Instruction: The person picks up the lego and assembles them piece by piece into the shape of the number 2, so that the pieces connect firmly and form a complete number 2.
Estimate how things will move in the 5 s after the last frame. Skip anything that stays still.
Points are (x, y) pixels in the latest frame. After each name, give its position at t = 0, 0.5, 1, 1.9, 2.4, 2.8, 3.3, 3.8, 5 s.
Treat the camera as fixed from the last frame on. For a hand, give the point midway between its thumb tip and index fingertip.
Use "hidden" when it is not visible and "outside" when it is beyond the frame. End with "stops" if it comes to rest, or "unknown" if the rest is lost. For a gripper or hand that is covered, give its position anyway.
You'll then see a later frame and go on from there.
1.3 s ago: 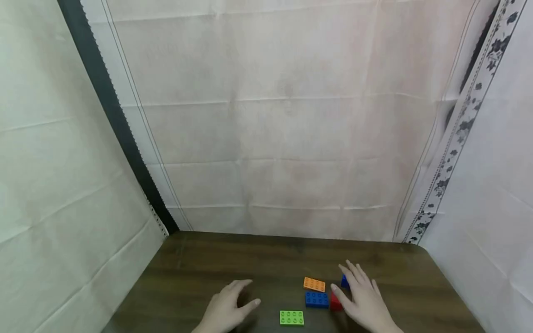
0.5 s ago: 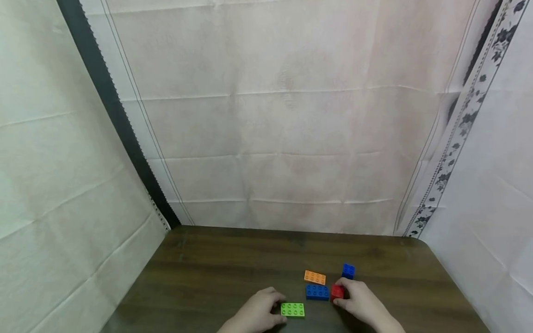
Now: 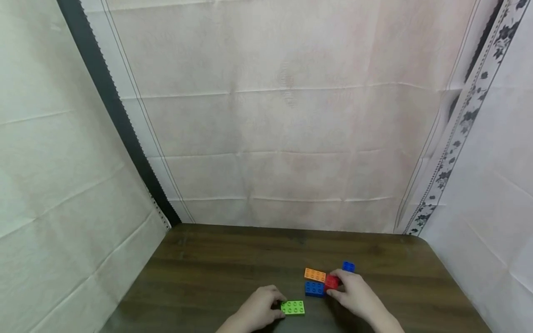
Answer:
lime green flat lego plate: (292, 307) (289, 309) (284, 307) (282, 307) hidden hidden hidden hidden hidden
red square lego brick: (331, 282) (299, 298) (291, 301) stops
right hand: (324, 287) (292, 302) (284, 305) stops

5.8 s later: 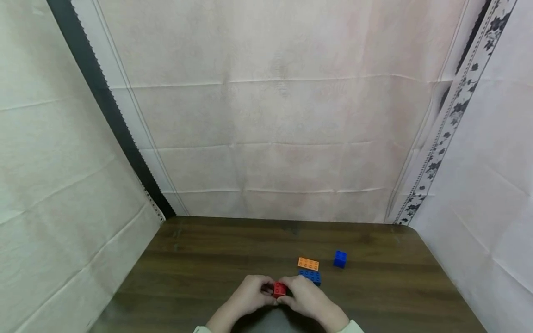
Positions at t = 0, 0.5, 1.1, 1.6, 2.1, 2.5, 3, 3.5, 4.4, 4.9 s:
right hand: (273, 295) (273, 294) (274, 295) (274, 296) (275, 297) (275, 297) (276, 293) (279, 290) (305, 282) (303, 284)

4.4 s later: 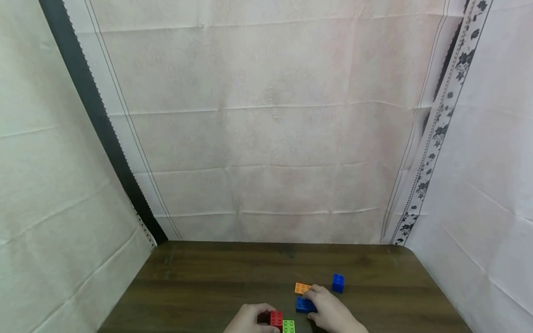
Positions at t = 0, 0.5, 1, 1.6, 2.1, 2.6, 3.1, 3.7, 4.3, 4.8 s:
long blue lego brick: (305, 304) (305, 308) (295, 307) (288, 312) (286, 315) (283, 315) stops
right hand: (303, 310) (301, 312) (288, 310) (280, 315) (277, 319) (275, 321) stops

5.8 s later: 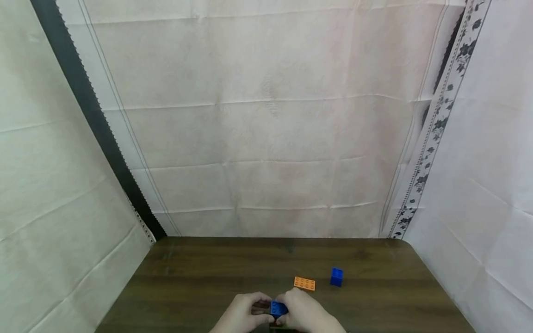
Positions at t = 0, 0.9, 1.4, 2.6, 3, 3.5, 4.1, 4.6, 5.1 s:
blue square lego brick: (336, 277) (336, 277) (336, 277) (336, 277) (336, 277) (336, 277) (333, 276) (328, 277) (321, 276)
right hand: (271, 320) (272, 322) (275, 321) (273, 319) (287, 290) (322, 271) (328, 276) (322, 276) (314, 276)

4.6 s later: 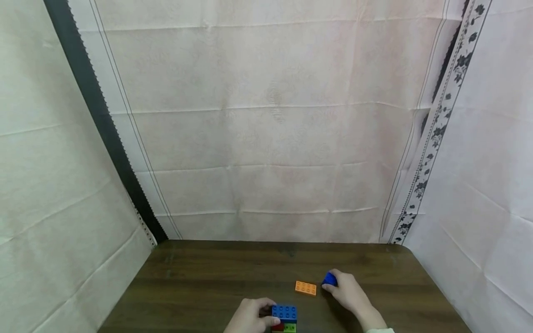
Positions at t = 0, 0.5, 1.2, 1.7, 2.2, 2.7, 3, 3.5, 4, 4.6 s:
blue square lego brick: (331, 280) (324, 279) (306, 291) (295, 304) stops
right hand: (323, 280) (316, 280) (297, 295) (287, 310) (285, 311) stops

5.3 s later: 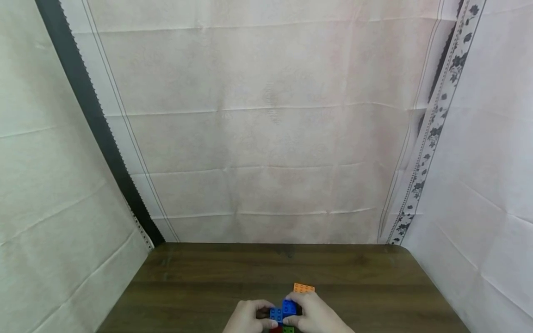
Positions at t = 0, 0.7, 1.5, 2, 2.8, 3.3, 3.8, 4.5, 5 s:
orange flat lego plate: (304, 289) (304, 289) (304, 289) (304, 289) (304, 289) (304, 289) (303, 288) (301, 284) (293, 288)
right hand: (280, 315) (279, 317) (280, 316) (281, 316) (301, 294) (303, 291) (301, 293) (299, 289) (292, 292)

